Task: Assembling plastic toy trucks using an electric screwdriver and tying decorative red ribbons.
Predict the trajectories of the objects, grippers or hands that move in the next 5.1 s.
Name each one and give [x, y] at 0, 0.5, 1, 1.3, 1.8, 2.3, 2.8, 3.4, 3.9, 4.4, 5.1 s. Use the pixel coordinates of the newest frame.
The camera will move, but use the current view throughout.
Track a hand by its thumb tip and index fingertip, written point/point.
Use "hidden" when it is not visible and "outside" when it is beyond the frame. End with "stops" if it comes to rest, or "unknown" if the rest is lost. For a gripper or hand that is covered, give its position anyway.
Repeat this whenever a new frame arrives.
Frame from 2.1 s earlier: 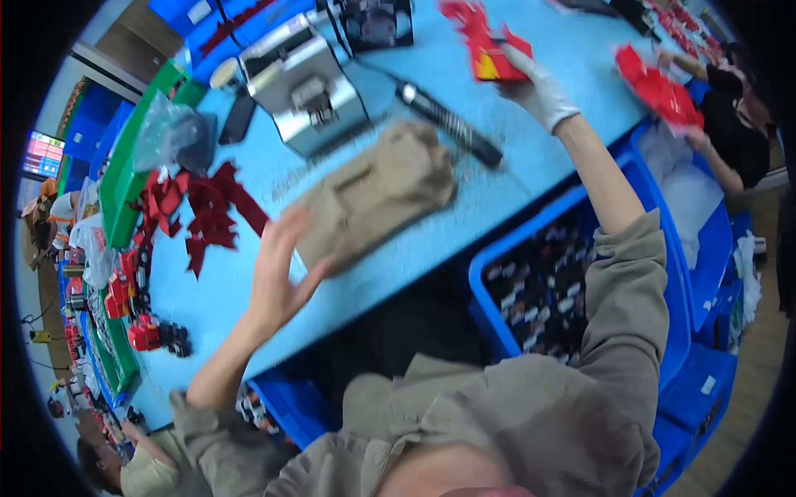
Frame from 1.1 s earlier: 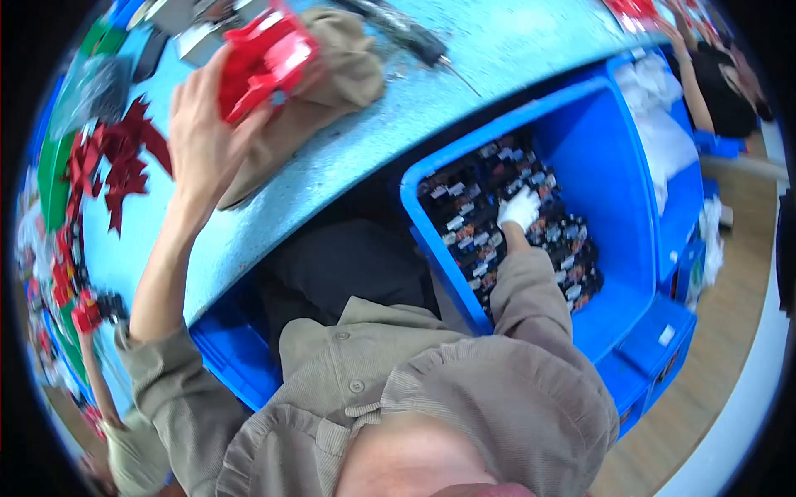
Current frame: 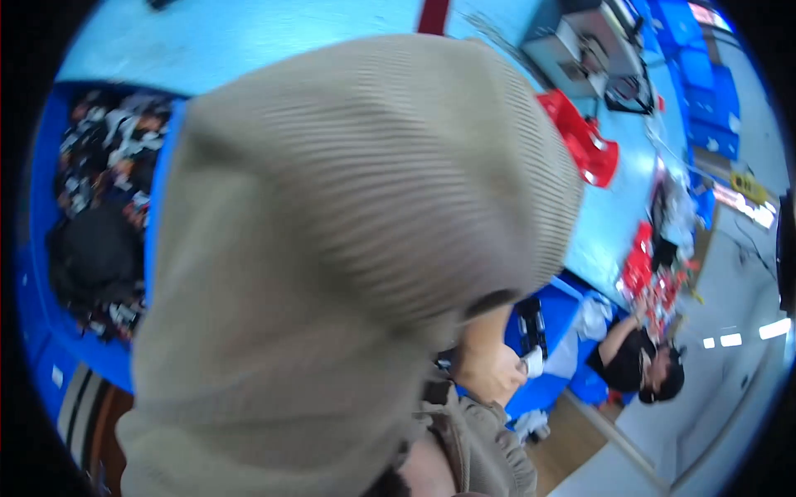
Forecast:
red toy truck cab shell: [581, 139] [581, 139] [581, 139] [581, 139] [581, 139] [581, 139] [581, 139] [581, 139] [592, 164] [600, 152] [603, 158]
black wheeled truck chassis: [532, 328] [587, 350] [520, 220] [512, 203] stops
black electric screwdriver: [579, 194] [579, 194] [579, 194] [579, 194] [586, 192] [699, 264] [709, 180] [671, 89] [702, 250] [658, 174] [655, 178]
left hand: [473, 383]/[481, 380] [556, 284]/[591, 264] [531, 94]/[548, 84] [577, 105]/[590, 106] [476, 61]/[485, 67] [548, 135]/[563, 131] [530, 140]/[534, 134] [559, 144]/[557, 139] [551, 157]/[564, 145] [543, 150]/[554, 141] [550, 156]/[559, 147]
right hand: [542, 356]/[539, 357] [591, 377]/[593, 367] [541, 261]/[554, 249] [577, 216]/[593, 204] [579, 191]/[586, 185] [729, 299]/[723, 257] [749, 233]/[744, 182] [713, 122]/[697, 85] [725, 316]/[723, 271] [690, 238]/[679, 207] [685, 279]/[670, 195]

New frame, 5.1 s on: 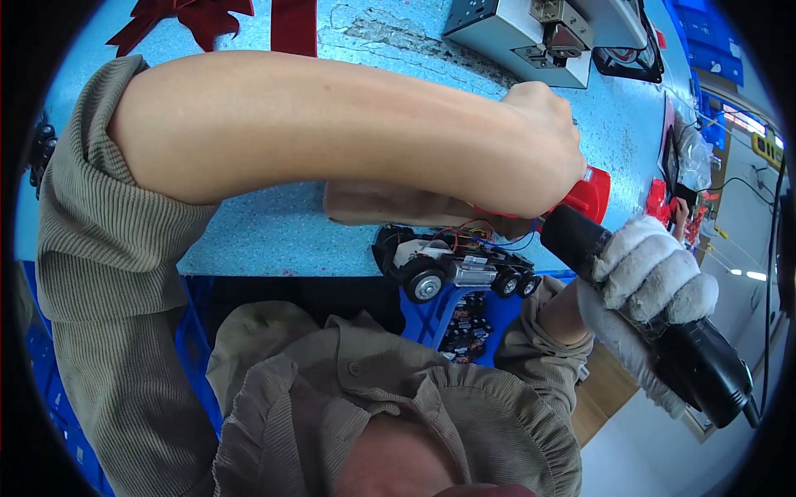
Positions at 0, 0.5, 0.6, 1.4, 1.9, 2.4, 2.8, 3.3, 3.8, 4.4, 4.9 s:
red toy truck cab shell: [585, 195] [588, 192] [561, 190] [532, 193] [529, 188] [524, 190] [513, 180] [549, 196] [534, 205] [59, 317] hidden
black wheeled truck chassis: [458, 266] [458, 266] [458, 266] [458, 266] [458, 266] [458, 266] [458, 266] [458, 266] [458, 266] [205, 339] [81, 193]
black electric screwdriver: [649, 311] [646, 313] [648, 303] hidden [681, 264] [685, 263] [696, 264] [739, 344] [574, 190] [575, 184] [575, 184]
left hand: [506, 190]/[522, 165] [502, 193]/[524, 166] [491, 187]/[520, 155] [476, 201]/[507, 135] [477, 198]/[509, 131] [474, 199]/[508, 134] [476, 198]/[511, 130] [470, 188]/[500, 125] [478, 194]/[506, 128] [102, 284]/[109, 275] [74, 147]/[86, 107]

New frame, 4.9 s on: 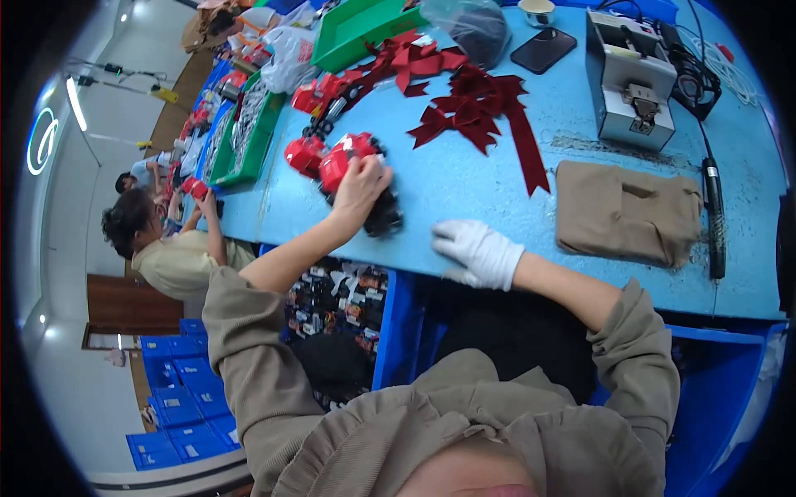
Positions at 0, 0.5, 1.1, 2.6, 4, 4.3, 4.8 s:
red toy truck cab shell: [348, 162] [344, 146] stops
black wheeled truck chassis: [379, 211] [373, 200] [365, 186] stops
dark red velvet ribbon strip: [525, 143] [525, 143] [525, 143] [525, 143] [533, 275] [498, 294] [532, 271]
white work glove: hidden hidden hidden [573, 341] [451, 216] stops
left hand: [374, 186]/[389, 166] [546, 70]/[521, 39] [546, 65]/[525, 34] [571, 288]/[556, 290] [538, 293]/[553, 229] [501, 270]/[486, 199] [487, 230]/[474, 177]
right hand: [447, 268]/[438, 247] [448, 276]/[444, 262] [442, 274]/[438, 263] [547, 310]/[556, 302] [539, 320]/[552, 287] [487, 390]/[473, 351] [558, 354]/[562, 336]

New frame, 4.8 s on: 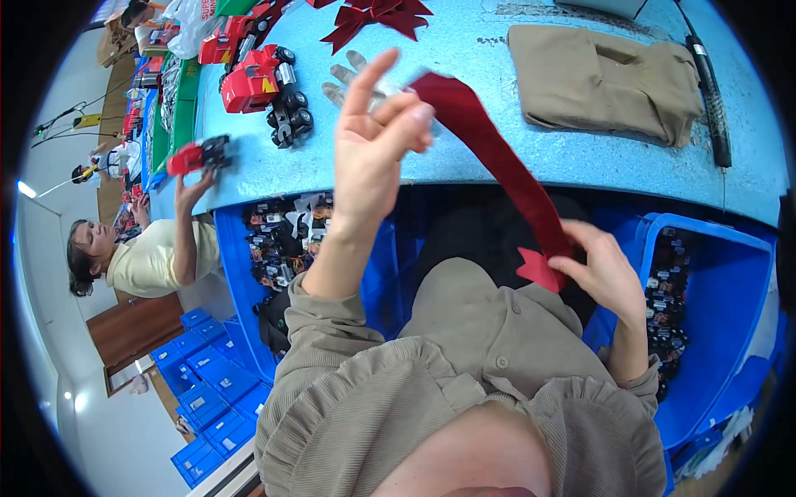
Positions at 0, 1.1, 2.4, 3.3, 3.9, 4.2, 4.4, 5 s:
dark red velvet ribbon strip: [500, 162] [512, 186] [560, 98] [530, 19] outside [564, 7] [562, 7] [557, 21]
left hand: [418, 115]/[390, 58] [512, 230]/[525, 165] [589, 48]/outside outside unknown
right hand: [551, 258]/[551, 235] [517, 227]/[528, 168] unknown

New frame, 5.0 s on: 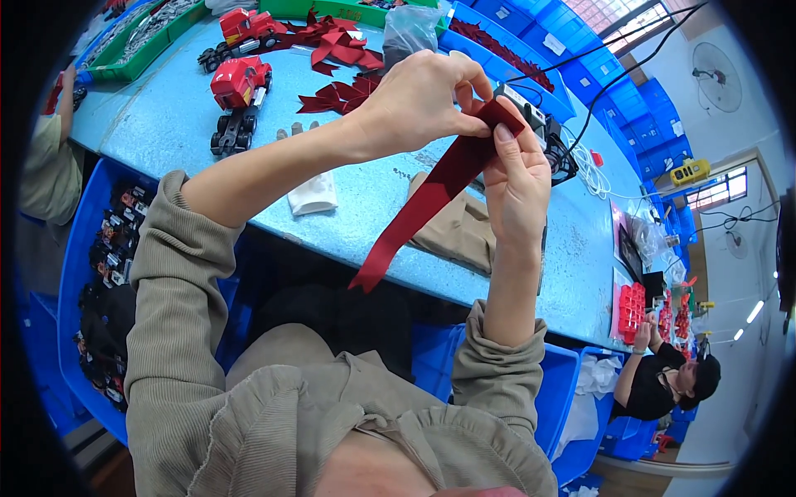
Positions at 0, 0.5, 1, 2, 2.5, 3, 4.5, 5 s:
dark red velvet ribbon strip: [450, 180] [438, 170] [428, 162] [388, 236] [381, 243] [374, 248] [360, 273] [343, 262]
left hand: [487, 123]/[480, 93] [507, 118]/[483, 121] [480, 101]/[471, 100] [415, 179]/[398, 199] [393, 154]/[395, 127] [372, 156]/[370, 138] [369, 264]/[385, 247] [309, 259]/[324, 254]
right hand: [508, 127]/[501, 100] [490, 127]/[483, 91] [474, 130]/[462, 83] [395, 251]/[362, 219] [387, 256]/[362, 221] [379, 262]/[351, 227] [391, 244]/[370, 231] [362, 278]/[356, 260]

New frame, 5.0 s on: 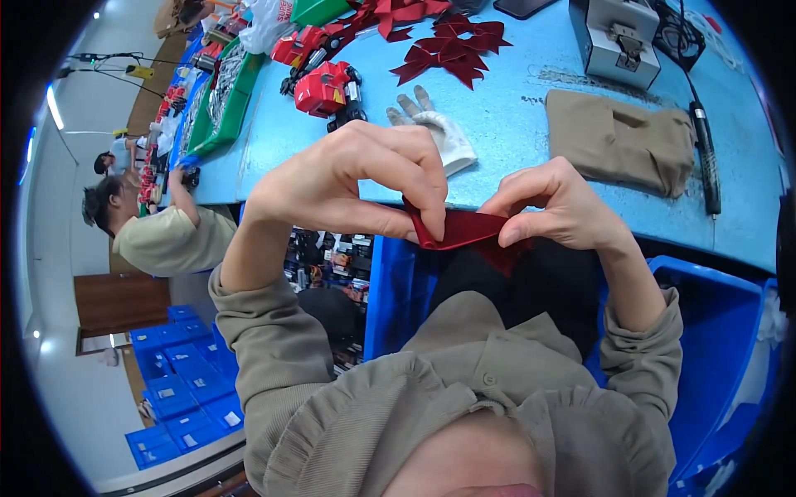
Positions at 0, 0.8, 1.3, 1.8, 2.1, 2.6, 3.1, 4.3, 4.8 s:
dark red velvet ribbon strip: [463, 230] [473, 224] [478, 220] [477, 205] [472, 200] [479, 194] [481, 187] [455, 247] [458, 209]
left hand: [416, 241]/[427, 232] [442, 242]/[450, 224] [445, 238]/[457, 222] [465, 207]/[464, 188] [466, 191]/[463, 174] [472, 177]/[466, 168] [479, 169]/[473, 162] [436, 260]/[444, 236] [443, 214]/[440, 191]
right hand: [495, 241]/[487, 220] [481, 220]/[458, 213] [496, 208]/[468, 208] [488, 205]/[484, 191] [490, 187]/[489, 180] [504, 184]/[487, 177] [496, 191]/[487, 175] [470, 266]/[455, 237] [471, 209]/[462, 199]

